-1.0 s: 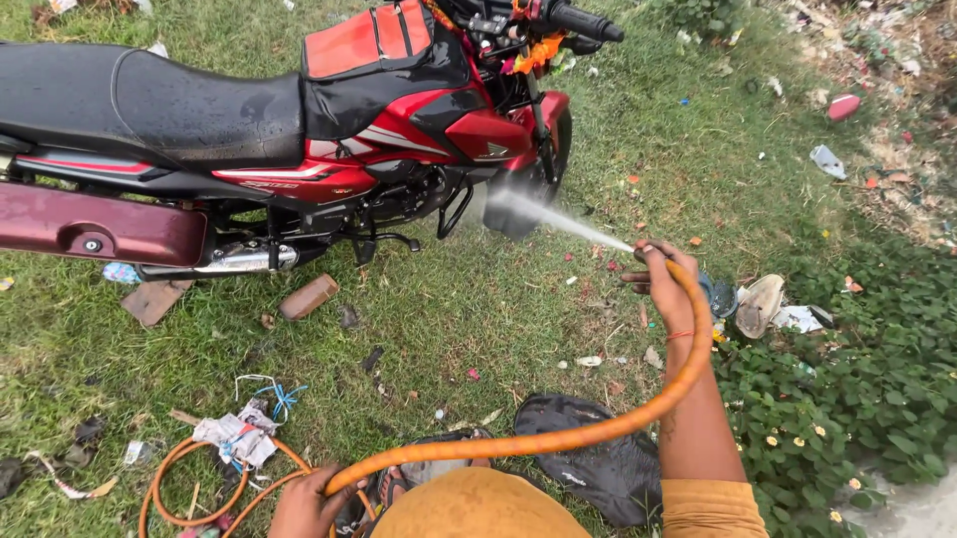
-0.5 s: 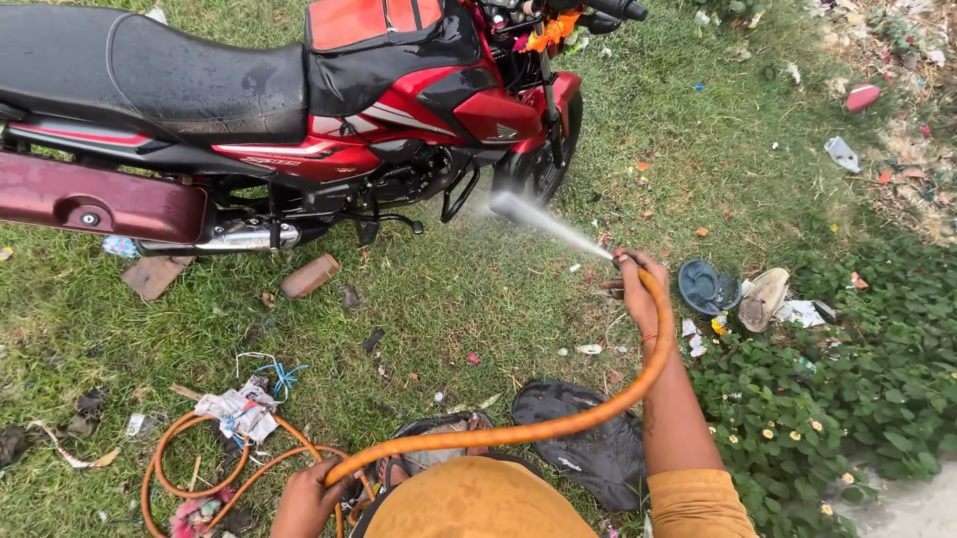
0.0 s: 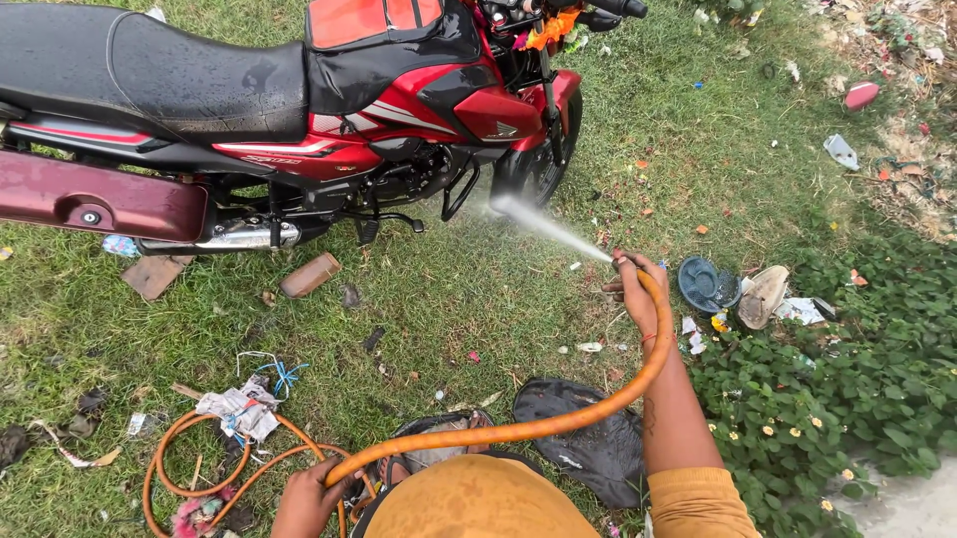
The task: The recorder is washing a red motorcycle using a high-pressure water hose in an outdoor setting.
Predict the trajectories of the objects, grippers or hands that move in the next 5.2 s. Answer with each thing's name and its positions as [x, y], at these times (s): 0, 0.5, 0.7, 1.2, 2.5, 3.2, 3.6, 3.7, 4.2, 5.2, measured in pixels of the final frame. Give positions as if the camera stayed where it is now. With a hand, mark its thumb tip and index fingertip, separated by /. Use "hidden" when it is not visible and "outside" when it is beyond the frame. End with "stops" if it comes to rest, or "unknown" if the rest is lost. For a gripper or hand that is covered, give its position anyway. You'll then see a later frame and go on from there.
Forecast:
orange water hose with spray nozzle: [586, 415] [587, 419] [589, 417] [594, 425] [714, 340] [655, 340] [689, 318] [710, 303] [583, 422] [852, 147]
left hand: [351, 480]/[345, 468] [352, 477]/[343, 459] [355, 476]/[345, 454] [356, 481]/[343, 462] [340, 514]/[323, 489] [319, 534]/[307, 505] [325, 474]/[299, 449] [335, 464]/[308, 441] [436, 407]/[403, 382] [622, 214]/[600, 206]
right hand: [625, 259]/[615, 253] [638, 267]/[626, 260] [645, 267]/[634, 262] [640, 271]/[627, 268] [567, 200]/[541, 188] [434, 274]/[408, 265] [509, 244]/[481, 229] [523, 221]/[494, 206] [753, 224]/[729, 216] outside

